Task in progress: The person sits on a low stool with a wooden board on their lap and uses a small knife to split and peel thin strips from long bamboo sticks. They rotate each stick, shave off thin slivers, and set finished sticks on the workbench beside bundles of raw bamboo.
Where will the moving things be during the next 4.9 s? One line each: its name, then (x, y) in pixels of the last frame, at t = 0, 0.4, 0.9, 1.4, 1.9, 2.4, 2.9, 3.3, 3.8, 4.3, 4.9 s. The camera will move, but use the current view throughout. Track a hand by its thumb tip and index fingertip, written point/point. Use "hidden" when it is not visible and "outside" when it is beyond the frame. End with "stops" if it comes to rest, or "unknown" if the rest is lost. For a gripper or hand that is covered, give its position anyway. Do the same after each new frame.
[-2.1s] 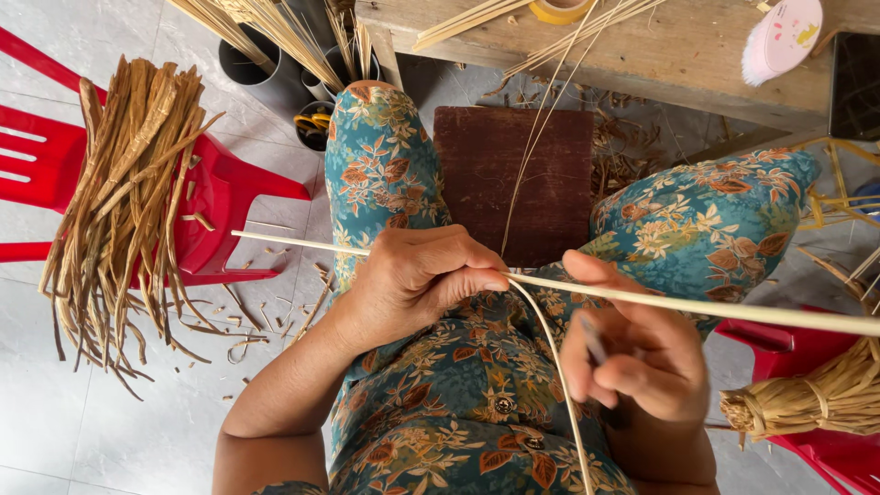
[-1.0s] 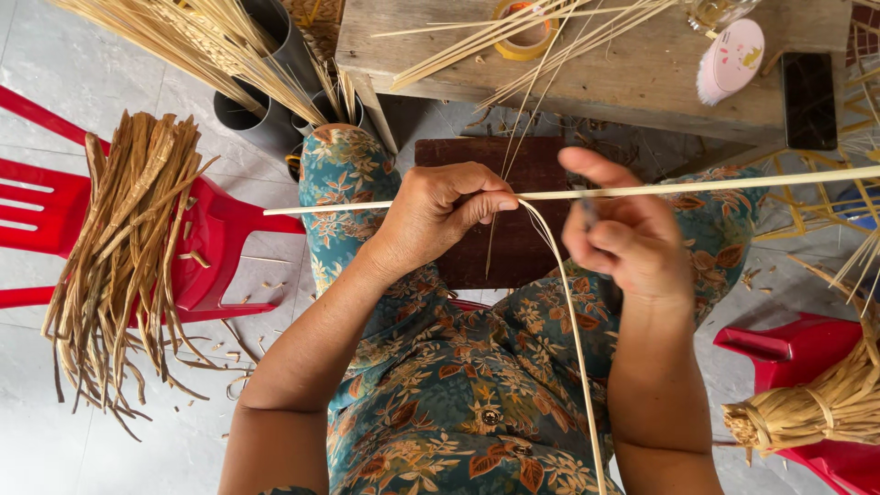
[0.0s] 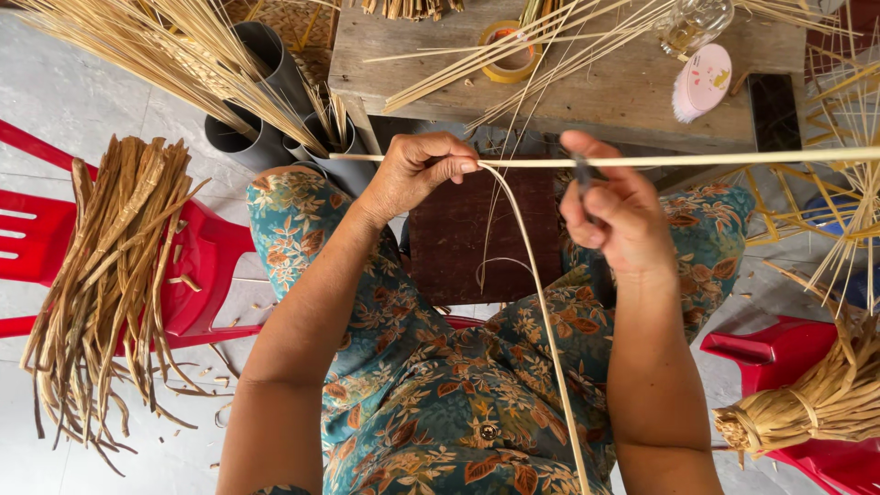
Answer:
small knife with black handle: (591, 213) (555, 211) (574, 197) (534, 210) (554, 201) (529, 207) (542, 222) (550, 218) (560, 213) (571, 208) (582, 206)
long pale bamboo strip: (591, 162) (595, 160) (603, 130) (633, 150) (636, 110) (637, 122) (636, 87) (536, 46) (425, 159) (450, 196) (440, 203)
left hand: (473, 166)/(475, 162) (468, 165)/(475, 158) (472, 150)/(479, 143) (471, 162)/(478, 155) (472, 151)/(483, 145) (464, 163)/(473, 158) (476, 165)/(483, 162) (506, 190)/(506, 181) (463, 148)/(461, 118) (448, 206)/(451, 202) (424, 220)/(445, 216)
right hand: (594, 195)/(569, 144) (550, 182)/(530, 154) (573, 161)/(556, 128) (522, 177)/(506, 153) (544, 155)/(529, 134) (520, 170)/(503, 150) (515, 164)/(502, 146) (528, 120)/(525, 106) (486, 140)/(488, 103) (539, 114)/(587, 52) (577, 106)/(553, 108)

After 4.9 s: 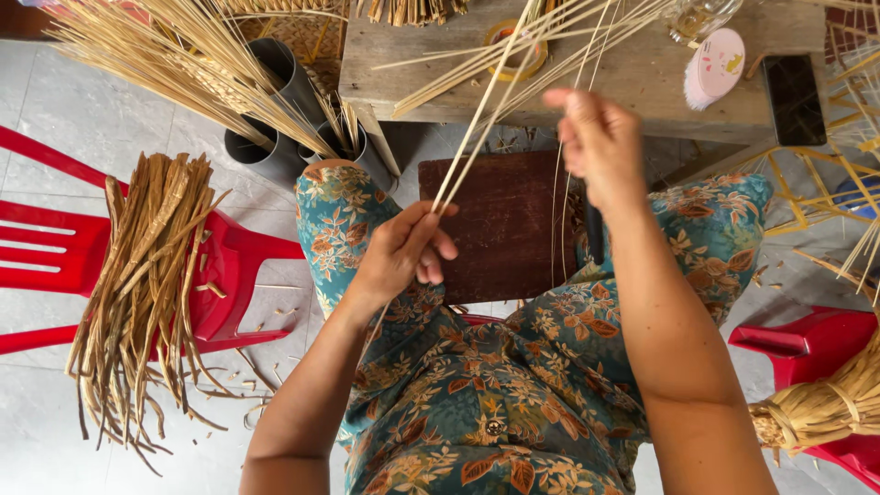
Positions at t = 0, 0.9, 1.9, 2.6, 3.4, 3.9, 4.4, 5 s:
small knife with black handle: (590, 199) (741, 143) (801, 144) (784, 149) (494, 275) (516, 319) (536, 343) (499, 357)
long pale bamboo strip: (447, 202) (629, 155) (715, 196) (707, 166) (430, 263) (372, 281) (357, 276) (335, 248)
long pale bamboo strip: (440, 193) (349, 223) (479, 113) (527, 126) stops
left hand: (431, 220)/(452, 215) (354, 157)/(368, 147) outside (604, 245)/(629, 233) (485, 251)/(486, 207) (467, 255)/(484, 233) (472, 286)/(480, 265) (427, 305)/(430, 292)
right hand: (579, 99)/(557, 103) (820, 53)/(803, 63) (850, 75)/(826, 88) (874, 75)/(856, 82) (449, 272)/(457, 269) (519, 289)/(484, 282) (549, 324)/(515, 258) (505, 336)/(464, 290)

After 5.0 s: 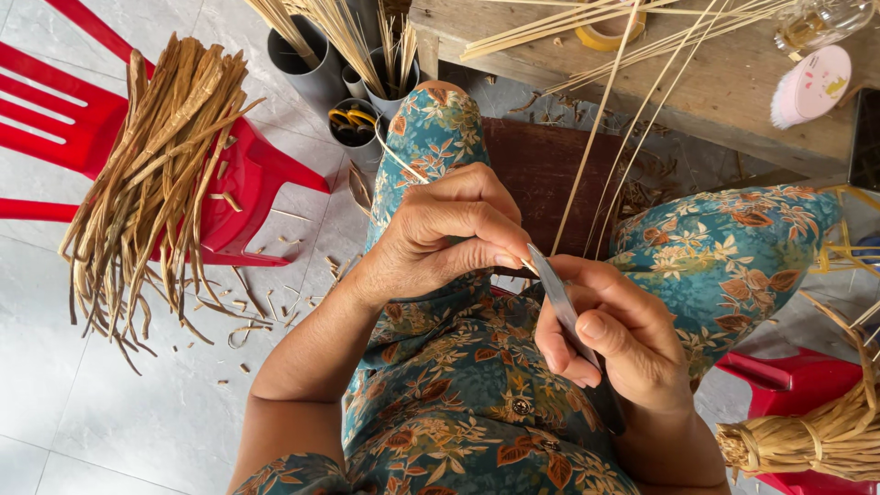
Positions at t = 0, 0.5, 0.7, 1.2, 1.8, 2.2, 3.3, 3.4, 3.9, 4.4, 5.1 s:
left hand: (516, 267)/(524, 254) (513, 271)/(520, 256) (514, 272)/(521, 257) (518, 272)/(521, 260) (521, 275)/(525, 263) (523, 273)/(525, 258) (528, 275)/(536, 259) (529, 276)/(537, 261) (527, 273)/(533, 258) (530, 269)/(533, 254) (536, 267)/(542, 251)

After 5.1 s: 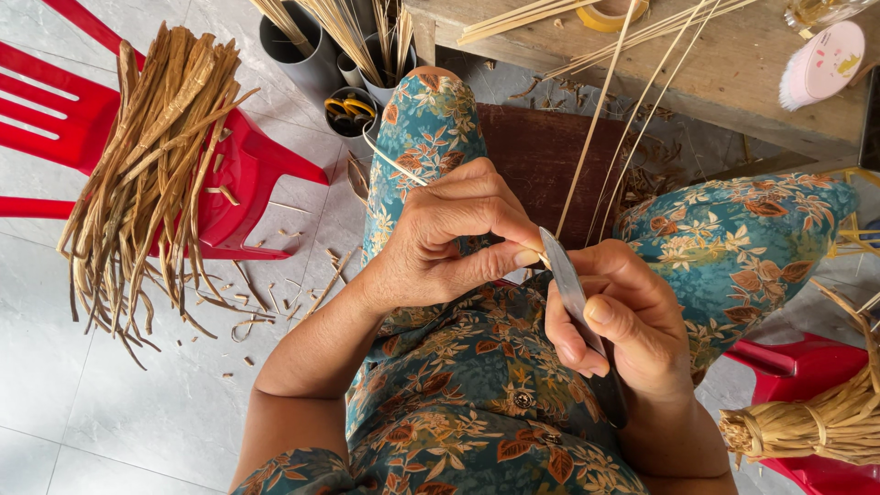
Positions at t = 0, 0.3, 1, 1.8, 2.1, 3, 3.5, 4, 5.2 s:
small knife with black handle: (591, 327) (588, 325) (580, 326) (594, 283) (614, 223) (657, 92) (656, 82) (657, 90) hidden
long pale bamboo strip: (424, 183) (420, 183) (416, 193) (406, 149) (416, 87) outside (454, 24) (447, 28) (540, 57)
left hand: (533, 260)/(540, 244) (532, 258)/(537, 243) (535, 254)/(536, 238) (541, 212)/(546, 193) (556, 156)/(562, 135) (598, 36)/(601, 16) (597, 34)/(599, 15) (584, 47)/(576, 38) (647, 161)/(673, 179)
right hand: (605, 300)/(561, 258) (601, 300)/(559, 255) (599, 303)/(559, 260) (610, 251)/(572, 216) (631, 188)/(588, 166) (666, 46)/(621, 48) (664, 29)/(625, 31) (665, 38)/(614, 42) unknown

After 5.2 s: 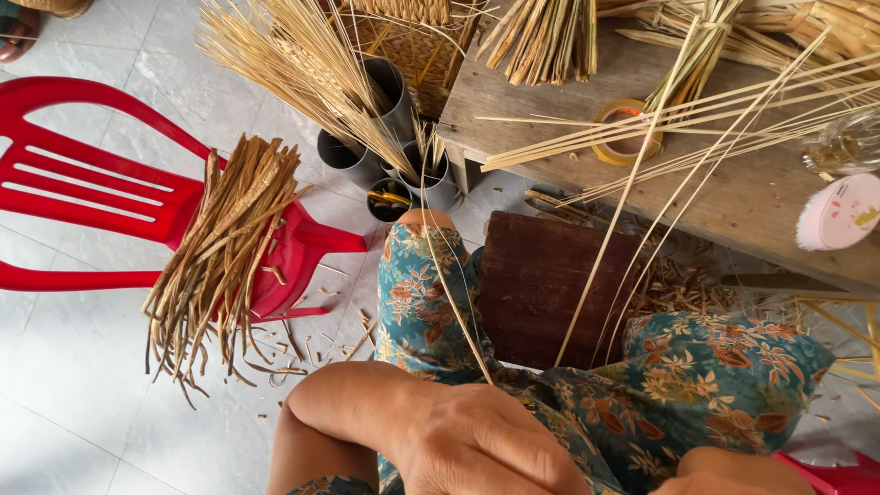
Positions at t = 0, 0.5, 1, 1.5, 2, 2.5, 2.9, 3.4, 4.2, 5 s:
small knife with black handle: hidden hidden hidden hidden (716, 398) (815, 315) (658, 316) (738, 292) (699, 287) (685, 269)
long pale bamboo strip: (481, 368) (513, 356) (474, 356) (613, 370) (636, 368) (631, 271) (648, 281) (671, 222) (692, 224) (693, 203)
left hand: outside (530, 487)/(555, 485) (563, 479)/(589, 466) (602, 381)/(597, 360) (600, 361)/(599, 344) (592, 282)/(586, 268) (605, 279)/(603, 266) (607, 227)/(600, 222) (597, 217)/(596, 212) (592, 206)/(595, 203)

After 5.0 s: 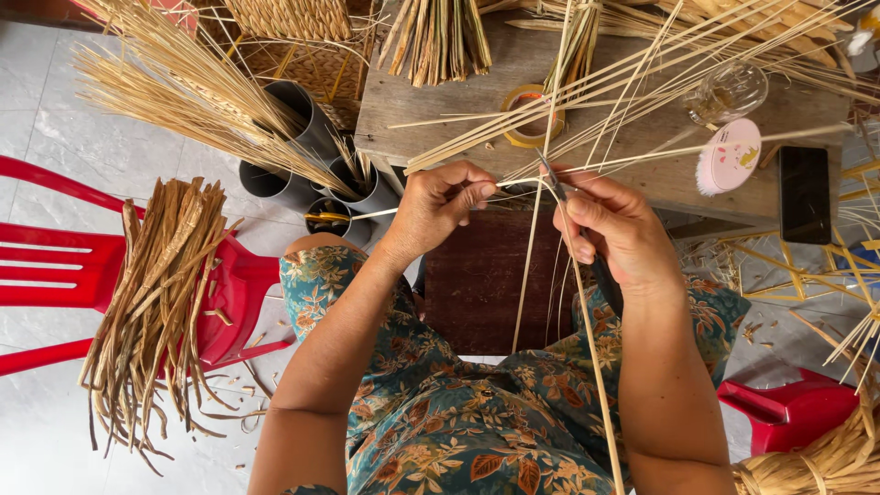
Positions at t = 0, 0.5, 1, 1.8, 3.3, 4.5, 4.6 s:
small knife with black handle: (582, 231) (580, 230) (567, 227) (555, 226) (533, 221) (546, 216) (545, 217)
long pale bamboo strip: (577, 170) (574, 154) (575, 150) (572, 141) (623, 151) (496, 183) (493, 189)
left hand: (495, 189)/(498, 186) (509, 176)/(509, 175) (490, 181)/(491, 184) (480, 182)/(483, 184) (475, 180)/(475, 173) (484, 197)/(491, 180) (481, 203)/(487, 188)
right hand: (573, 202)/(548, 175) (571, 196)/(551, 156) (557, 191)/(536, 164) (539, 189)/(519, 168) (513, 187)/(499, 165) (518, 185)/(527, 145) (518, 189)/(522, 150)

